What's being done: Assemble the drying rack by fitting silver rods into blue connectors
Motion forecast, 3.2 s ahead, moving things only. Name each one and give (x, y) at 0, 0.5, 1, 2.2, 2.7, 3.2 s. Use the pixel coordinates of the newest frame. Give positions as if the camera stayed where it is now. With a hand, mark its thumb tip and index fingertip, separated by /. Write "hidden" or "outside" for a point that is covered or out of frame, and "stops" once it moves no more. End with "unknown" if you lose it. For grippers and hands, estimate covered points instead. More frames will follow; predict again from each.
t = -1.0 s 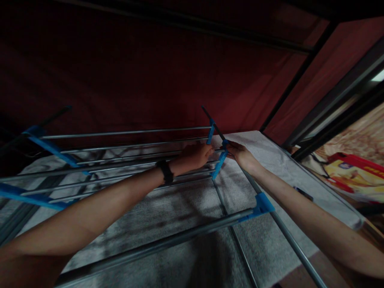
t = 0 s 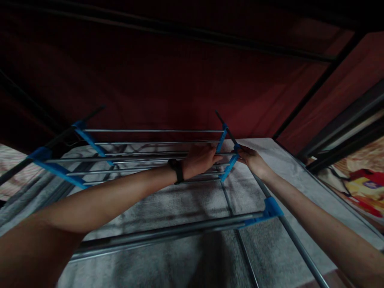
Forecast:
silver drying rack with blue connectors: (165, 170) (162, 172) stops
left hand: (221, 158)/(214, 157) (214, 159)/(209, 157) stops

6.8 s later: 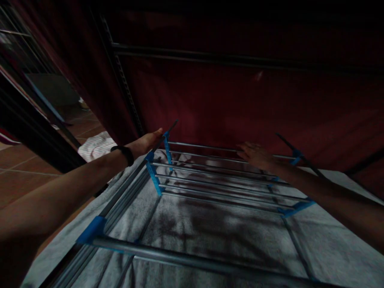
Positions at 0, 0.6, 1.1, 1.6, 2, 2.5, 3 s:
left hand: (165, 128)/(167, 137) (171, 133)/(170, 137) stops
right hand: (238, 153)/(235, 148) (232, 152)/(232, 153) (231, 152)/(233, 154) (231, 153)/(232, 154) (230, 151)/(231, 154) (230, 151)/(231, 158) (231, 151)/(230, 154)

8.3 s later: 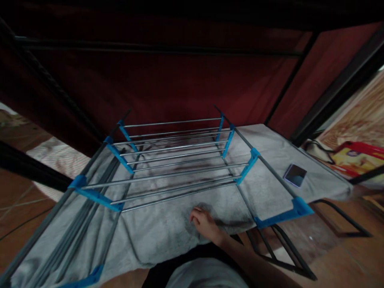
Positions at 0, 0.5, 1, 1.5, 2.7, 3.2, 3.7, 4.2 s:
silver drying rack with blue connectors: (177, 164) (177, 164) (177, 164) (177, 164) (175, 160) (181, 155) stops
right hand: (197, 219)/(191, 223) (200, 214)/(197, 216) (218, 216)/(218, 216) (202, 204)/(198, 206) (192, 172)/(190, 171) (219, 168)/(212, 161) (264, 160)/(262, 154) (255, 148)/(250, 153)

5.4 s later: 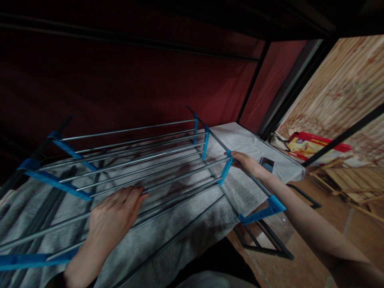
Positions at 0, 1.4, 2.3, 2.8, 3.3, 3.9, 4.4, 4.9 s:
silver drying rack with blue connectors: (155, 170) (148, 179) (144, 180) (146, 179) (146, 182) stops
left hand: (144, 196)/(141, 193) (149, 197)/(144, 199) (127, 205)/(119, 206) (120, 207)/(111, 213) (122, 206)/(112, 210) (150, 242)/(161, 226) (145, 226)/(149, 211) (137, 238)/(144, 225)

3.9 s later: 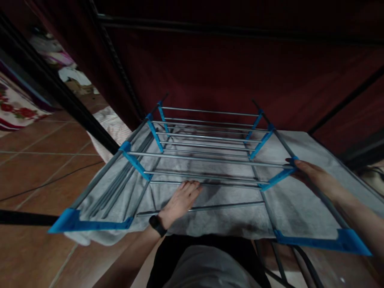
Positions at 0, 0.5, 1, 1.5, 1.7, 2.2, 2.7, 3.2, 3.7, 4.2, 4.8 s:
left hand: (193, 196)/(203, 190) (192, 183)/(197, 175) (186, 188)/(191, 183) (171, 190)/(174, 186) (160, 187)/(159, 184) (148, 187)/(143, 178) (149, 186)/(150, 181) (151, 184)/(151, 182) (151, 183)/(152, 182) (152, 181)/(152, 181) (151, 179)/(153, 181)
right hand: (292, 162)/(286, 163) (292, 162)/(286, 161) (292, 162)/(286, 162) (307, 167)/(304, 161) (312, 215)/(293, 194) (196, 199)/(189, 189) (180, 186)/(178, 183) (180, 185)/(180, 185) (180, 186)/(180, 186) (181, 184)/(180, 185) (181, 185)/(178, 183)

